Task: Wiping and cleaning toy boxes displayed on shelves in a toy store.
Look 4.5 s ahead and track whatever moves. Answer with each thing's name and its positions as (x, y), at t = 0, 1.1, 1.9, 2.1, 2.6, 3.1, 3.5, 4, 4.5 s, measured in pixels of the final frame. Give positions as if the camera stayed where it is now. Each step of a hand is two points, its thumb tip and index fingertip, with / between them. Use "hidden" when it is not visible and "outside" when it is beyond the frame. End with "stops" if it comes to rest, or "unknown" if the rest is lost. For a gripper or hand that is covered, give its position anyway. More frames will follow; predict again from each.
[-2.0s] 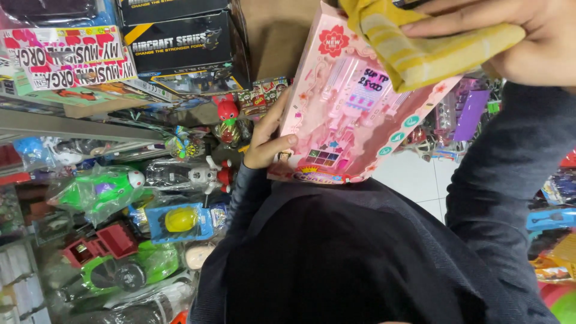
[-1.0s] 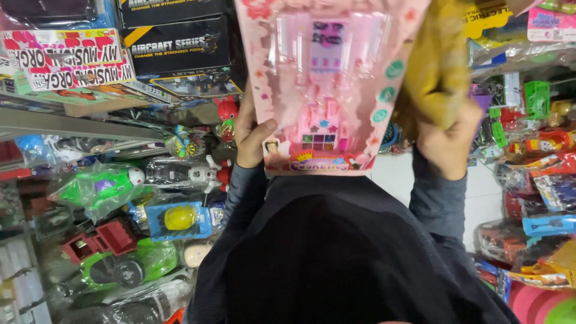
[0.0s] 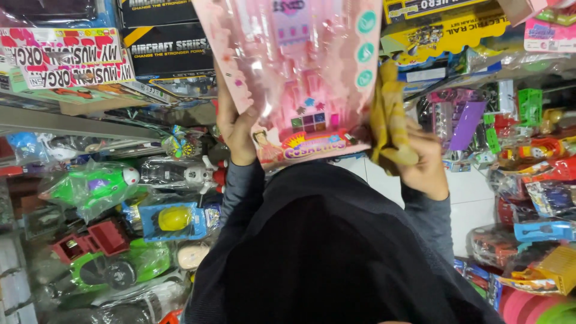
pink toy cosmetics box: (297, 67) (362, 102) (338, 103) (336, 107) (341, 103) (330, 100) (314, 86) (321, 83) (309, 75)
yellow checked cloth: (389, 117) (495, 63) (374, 59) (380, 55) (334, 68) (358, 62) (360, 75) (381, 71) (362, 87)
left hand: (254, 109)/(222, 62) (299, 133)/(287, 72) (291, 123)/(270, 68) (294, 124)/(274, 66) (297, 131)/(301, 121) (282, 116)/(257, 66) (277, 109)/(250, 60) (287, 107)/(258, 59) (271, 102)/(238, 61)
right hand: (386, 148)/(381, 135) (467, 98)/(473, 68) (360, 98)/(336, 74) (368, 72)/(359, 44) (323, 94)/(299, 74) (354, 82)/(337, 58) (340, 116)/(315, 103) (368, 113)/(351, 95) (354, 131)/(330, 124)

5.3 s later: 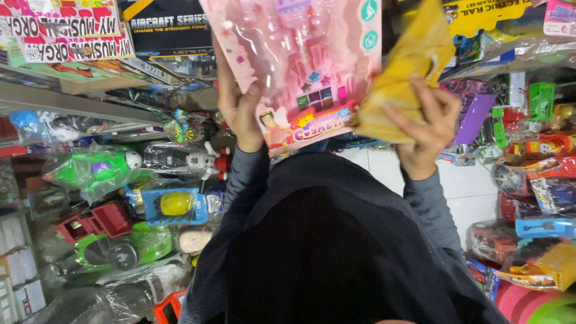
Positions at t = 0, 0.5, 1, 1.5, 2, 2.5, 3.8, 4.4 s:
pink toy cosmetics box: (301, 56) (344, 74) (320, 54) (343, 59) (365, 107) (352, 99) (360, 13) (361, 4)
yellow checked cloth: (407, 76) (439, 87) (426, 100) (480, 94) (509, 73) (525, 57) (377, 98) (359, 110)
left hand: (257, 85)/(219, 42) (283, 103)/(264, 56) (268, 84)/(237, 42) (317, 122)/(279, 71) (287, 114)/(256, 45) (260, 95)/(237, 51) (281, 60)/(243, 38) (290, 52)/(244, 27)
right hand: (386, 121)/(385, 104) (426, 130)/(439, 134) (398, 137)/(427, 112) (427, 136)/(451, 111) (464, 117)/(521, 81) (484, 105)/(507, 92) (361, 113)/(375, 97) (348, 122)/(359, 95)

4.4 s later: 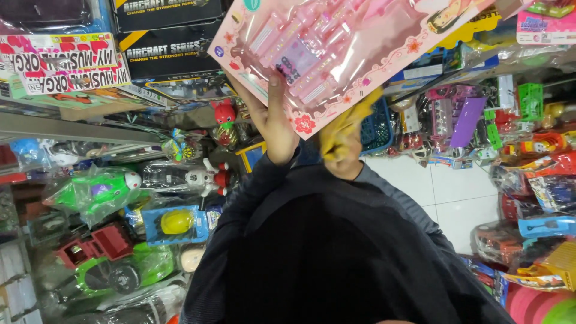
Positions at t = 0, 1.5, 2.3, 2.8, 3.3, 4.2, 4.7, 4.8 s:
pink toy cosmetics box: (337, 34) (336, 78) (338, 87) (340, 96) (355, 120) (319, 134) (297, 90) (302, 94)
yellow checked cloth: (347, 126) (379, 75) (406, 67) (471, 77) (502, 69) (401, 145) (334, 125) (335, 102)
left hand: (275, 81)/(230, 60) (269, 126)/(228, 91) (265, 117)/(225, 85) (247, 109)/(214, 76) (263, 117)/(242, 83) (255, 120)/(262, 95) (268, 105)/(223, 65) (277, 113)/(233, 66)
right hand: (337, 138)/(346, 112) (352, 104)/(337, 94) (384, 104)/(370, 80) (456, 108)/(466, 79) (466, 108)/(475, 100) (412, 193)/(416, 184) (333, 162)/(313, 152) (327, 145)/(305, 138)

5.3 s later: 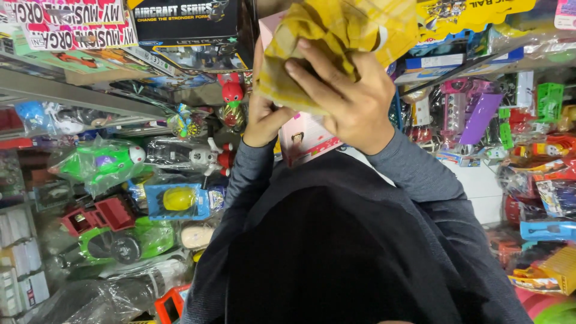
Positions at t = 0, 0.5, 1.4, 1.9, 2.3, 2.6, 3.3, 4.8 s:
pink toy cosmetics box: (324, 90) (331, 84) (341, 81) (332, 60) (336, 58) (320, 56) (355, 85) (321, 86)
yellow checked cloth: (333, 45) (363, 33) (404, 62) (419, 84) (377, 98) (375, 104) (411, 51) (428, 95)
left hand: (301, 105)/(261, 43) (300, 101)/(274, 41) (287, 85)/(268, 26) (283, 60)/(262, 1) (285, 51)/outside (277, 67)/(250, 7) (325, 117)/(312, 42) (271, 82)/(261, 33)
right hand: (318, 95)/(298, 63) (353, 75)/(333, 26) (393, 109)/(379, 70) (396, 129)/(375, 110) (355, 139)/(335, 130) (357, 145)/(334, 135) (363, 117)/(360, 66) (422, 117)/(421, 106)

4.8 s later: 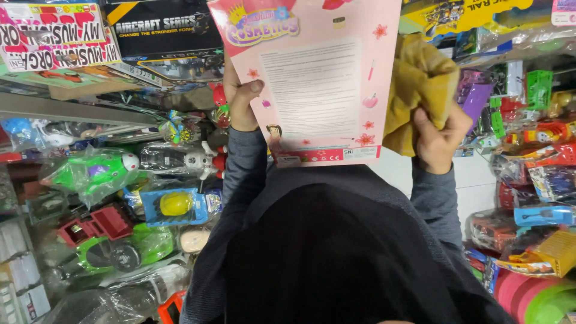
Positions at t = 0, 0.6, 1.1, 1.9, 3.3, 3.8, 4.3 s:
pink toy cosmetics box: (311, 86) (347, 81) (343, 81) (345, 78) (350, 84) (301, 66) (285, 38)
yellow checked cloth: (420, 90) (439, 42) (407, 43) (378, 45) (409, 73) hidden hidden
left hand: (259, 84)/(247, 34) (301, 77)/(275, 25) (306, 78)/(286, 21) (304, 80)/(279, 23) (295, 95)/(287, 31) (247, 80)/(243, 38) (274, 96)/(208, 45)
right hand: (415, 112)/(414, 101) (413, 89)/(415, 38) (370, 91)/(351, 50) (346, 88)/(331, 58) (385, 115)/(374, 103) unknown

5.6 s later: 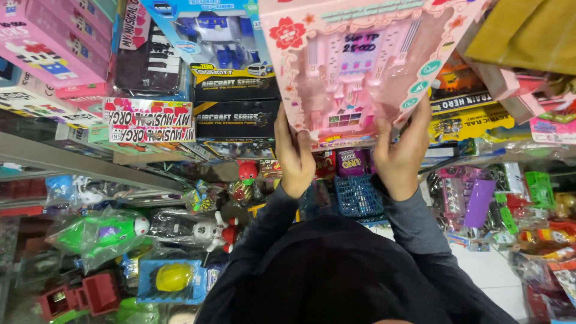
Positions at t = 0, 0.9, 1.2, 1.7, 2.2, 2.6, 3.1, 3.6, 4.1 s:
pink toy cosmetics box: (360, 67) (356, 16) (343, 13) (338, 13) (339, 24) (332, 30) (329, 32) (328, 33) (323, 33)
left hand: (300, 131)/(282, 105) (328, 72)/(290, 51) (320, 61)/(285, 49) (319, 57)/(285, 48) (320, 60)/(289, 48) (312, 64)/(285, 55) (308, 71)/(287, 62) (303, 68)/(289, 59) (299, 64)/(293, 54)
right hand: (380, 117)/(420, 91) (361, 59)/(401, 27) (348, 59)/(383, 27) (340, 52)/(377, 21) (334, 66)/(372, 38) (331, 82)/(365, 52) (328, 91)/(356, 67) (330, 79)/(355, 62) (330, 64)/(355, 42)

